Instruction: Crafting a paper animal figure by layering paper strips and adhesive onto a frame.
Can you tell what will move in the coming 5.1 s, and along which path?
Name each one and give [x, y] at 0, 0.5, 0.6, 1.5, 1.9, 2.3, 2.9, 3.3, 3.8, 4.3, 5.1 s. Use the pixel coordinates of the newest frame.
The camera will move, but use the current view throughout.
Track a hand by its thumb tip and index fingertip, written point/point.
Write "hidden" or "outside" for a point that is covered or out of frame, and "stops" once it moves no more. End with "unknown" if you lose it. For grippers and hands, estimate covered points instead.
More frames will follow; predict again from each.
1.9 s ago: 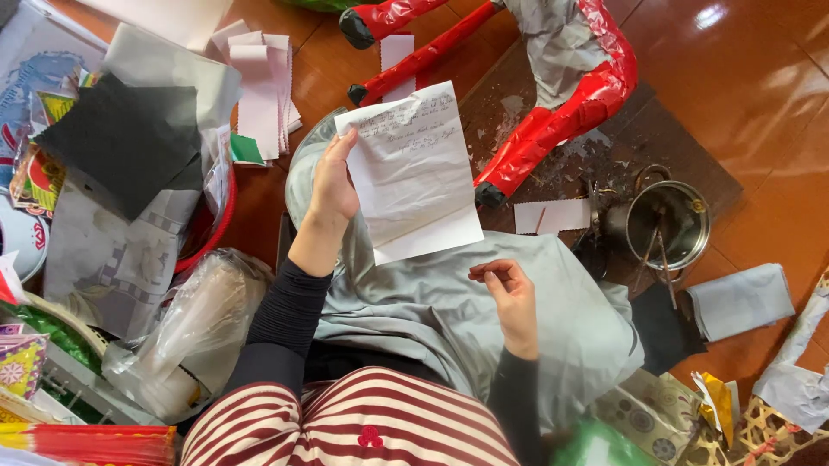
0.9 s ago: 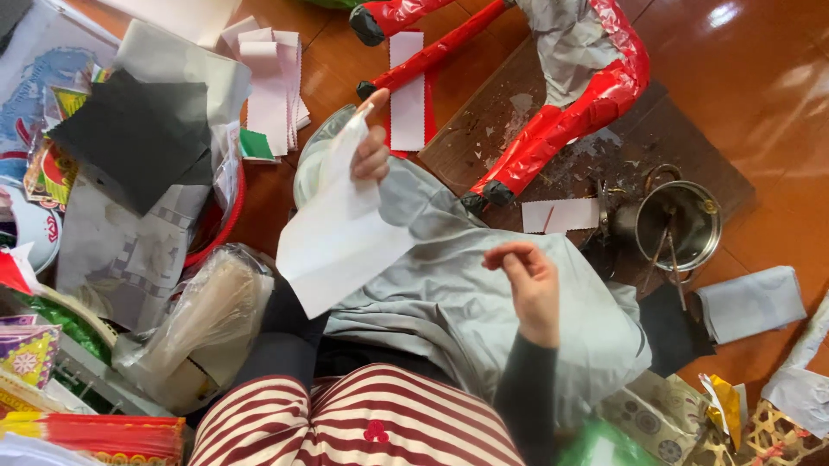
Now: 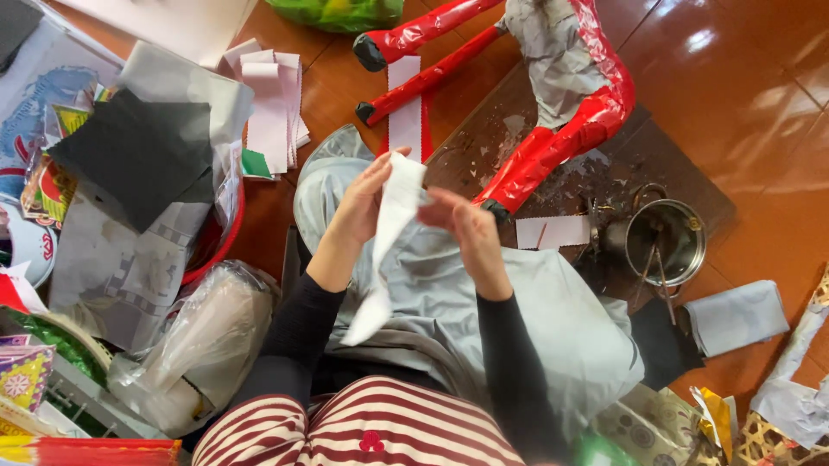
handwritten paper note: [392, 227] [441, 236] [447, 233] [464, 226] [378, 135] [327, 135] [259, 38] outside hidden hidden hidden
left hand: [389, 165]/[407, 148] [398, 177]/[406, 160] [398, 181]/[407, 165] [411, 202]/[421, 186] [329, 165]/[325, 149] [287, 159]/[280, 148] [202, 27]/[196, 17] outside [316, 48]/[306, 55] [426, 221]/[439, 220] [489, 388]/[517, 395]
right hand: [462, 205]/[434, 188] [465, 265]/[461, 252] [475, 262]/[471, 252] [489, 255]/[486, 240] [493, 251]/[484, 239] [491, 250]/[483, 239] [489, 252]/[480, 243] [476, 260]/[469, 251] [484, 270]/[481, 258] [580, 392]/[586, 386] outside

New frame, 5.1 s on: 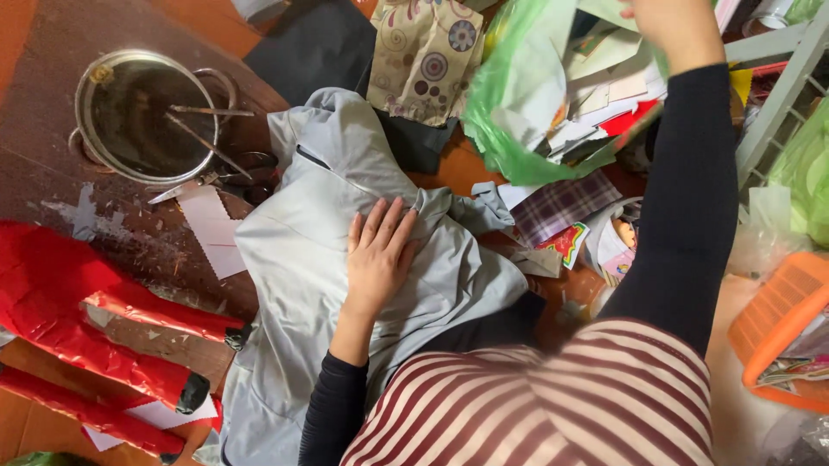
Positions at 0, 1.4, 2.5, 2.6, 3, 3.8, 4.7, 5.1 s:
stack of white paper sheets: hidden [534, 63] [374, 160] [360, 173] [354, 213] [358, 217] stops
left hand: [414, 240]/[412, 209] [413, 230]/[411, 199] [410, 245]/[390, 208] [390, 258]/[372, 213] [320, 265]/[331, 248] [345, 242]/[345, 221] [349, 238]/[350, 221] [344, 231]/[355, 220]
right hand: outside [506, 116]/[512, 118] [382, 221]/[398, 215] [367, 249]/[384, 238] [344, 288]/[339, 279] [365, 247]/[363, 248] [367, 256]/[386, 248] [371, 253]/[383, 249]

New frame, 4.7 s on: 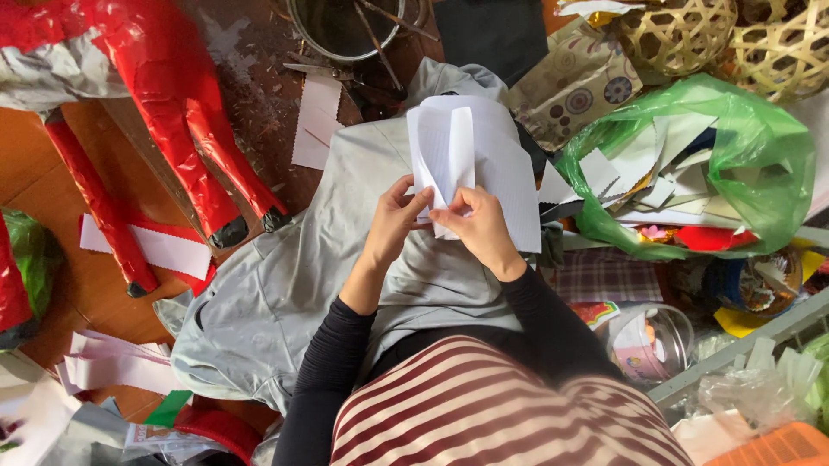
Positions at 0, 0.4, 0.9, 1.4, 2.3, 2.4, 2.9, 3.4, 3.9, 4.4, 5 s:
stack of white paper sheets: [474, 168] [472, 169] [475, 167] [473, 167] [612, 135] [677, 130] [682, 175] stops
white paper sheet for strips: hidden hidden hidden hidden hidden outside [412, 187] [369, 257] [370, 234] [462, 161] [374, 245]
left hand: [427, 189]/[431, 179] [429, 181]/[436, 180] [438, 187]/[446, 185] [434, 185]/[446, 184] [532, 180]/[542, 141] [575, 177]/[581, 141] [394, 273]/[392, 232] [378, 283]/[375, 275] [379, 299]/[374, 291] [276, 399]/[281, 394] [362, 250]/[353, 240]
right hand: [434, 213]/[452, 216] [441, 212]/[450, 215] [449, 197]/[450, 195] [452, 193]/[446, 192] unknown

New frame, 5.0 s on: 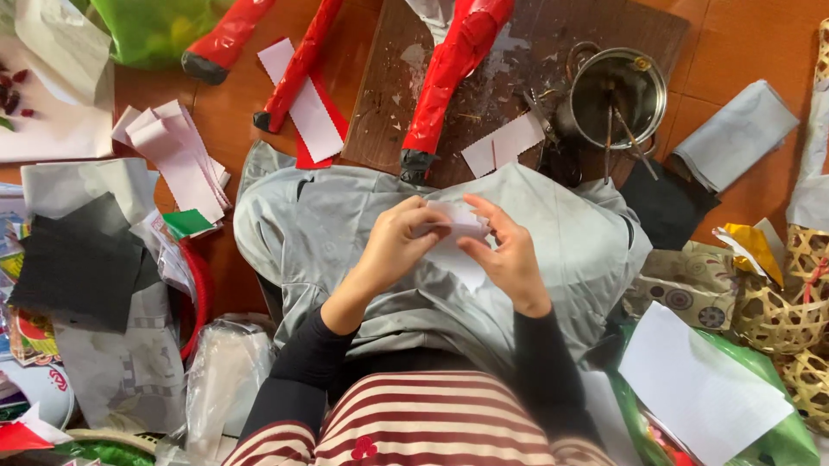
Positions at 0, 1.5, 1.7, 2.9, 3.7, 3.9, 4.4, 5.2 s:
white paper sheet for strips: [456, 239] [481, 239] [479, 181] [448, 240] [433, 242] [368, 214] [359, 170] [369, 166]
red paper horse figure: [451, 19] [451, 19] [451, 19] [451, 19] [451, 19] [451, 19] [451, 19] outside
left hand: [442, 234]/[444, 221] [223, 368]/[229, 372] [407, 281]/[413, 267] [437, 230]/[436, 192] [435, 236]/[438, 223] [375, 208]/[380, 192] [360, 162]/[355, 144] [363, 155]/[362, 144]
right hand: [463, 235]/[466, 201] [566, 189]/[560, 192] [496, 204]/[496, 207] [454, 228]/[453, 221] [454, 228]/[454, 214] [552, 135]/[559, 112] [547, 65]/[558, 51] outside

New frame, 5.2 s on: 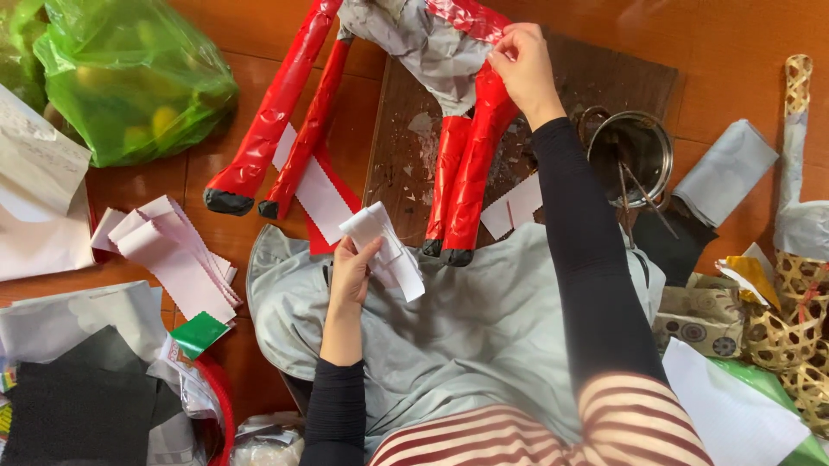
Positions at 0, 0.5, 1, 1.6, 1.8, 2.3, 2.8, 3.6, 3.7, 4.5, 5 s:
white paper sheet for strips: [385, 249] [382, 248] [382, 248] [380, 247] [380, 247] [380, 249] [390, 255] [396, 270] [401, 268] [411, 275] [409, 275]
red paper horse figure: [440, 45] [434, 39] [436, 39] [434, 51] [434, 51] [427, 50] [432, 79] stops
left hand: [379, 239]/[373, 227] [377, 240]/[372, 227] [376, 240]/[370, 226] [373, 242]/[368, 226] [370, 245]/[365, 223] [369, 247]/[364, 228] [381, 252]/[374, 232] [397, 267]/[391, 238] [395, 266]/[392, 241] [390, 257]/[397, 242] [405, 276]/[408, 250]
right hand: [491, 55]/[501, 54] [504, 40]/[518, 11] [508, 44]/[533, 9] [532, 45]/[566, 19] [545, 133]/[564, 106] [497, 85]/[514, 40] [525, 214]/[535, 196] [403, 261]/[404, 238] [407, 259]/[407, 237] [422, 266]/[410, 260] [425, 255]/[416, 236]

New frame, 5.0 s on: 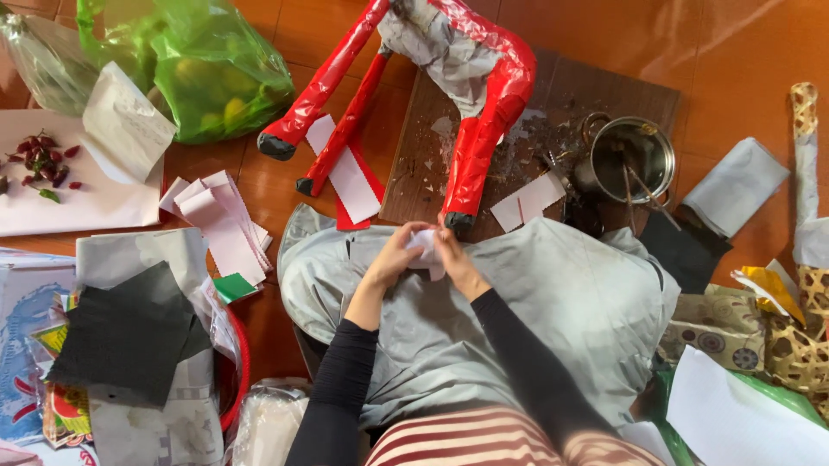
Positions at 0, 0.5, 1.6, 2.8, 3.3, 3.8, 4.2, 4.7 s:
white paper sheet for strips: [426, 251] [426, 244] [370, 194] [494, 193] hidden hidden hidden hidden
red paper horse figure: [456, 54] [456, 54] [429, 77] [455, 125] [442, 122] [435, 115] [446, 104] [450, 184]
left hand: [423, 251]/[427, 227] [425, 245]/[428, 234] [362, 207]/[354, 201] [486, 196]/[484, 197] [490, 196]/[487, 189] [416, 147]/[404, 144] [442, 150]/[441, 125] [327, 238]/[317, 219]
right hand: [442, 233]/[436, 217] [443, 246]/[436, 239] [557, 218]/[579, 170] [576, 253]/[580, 217] [573, 245]/[577, 206] [575, 247]/[589, 197] [611, 205]/[626, 165] [644, 173]/[636, 138]

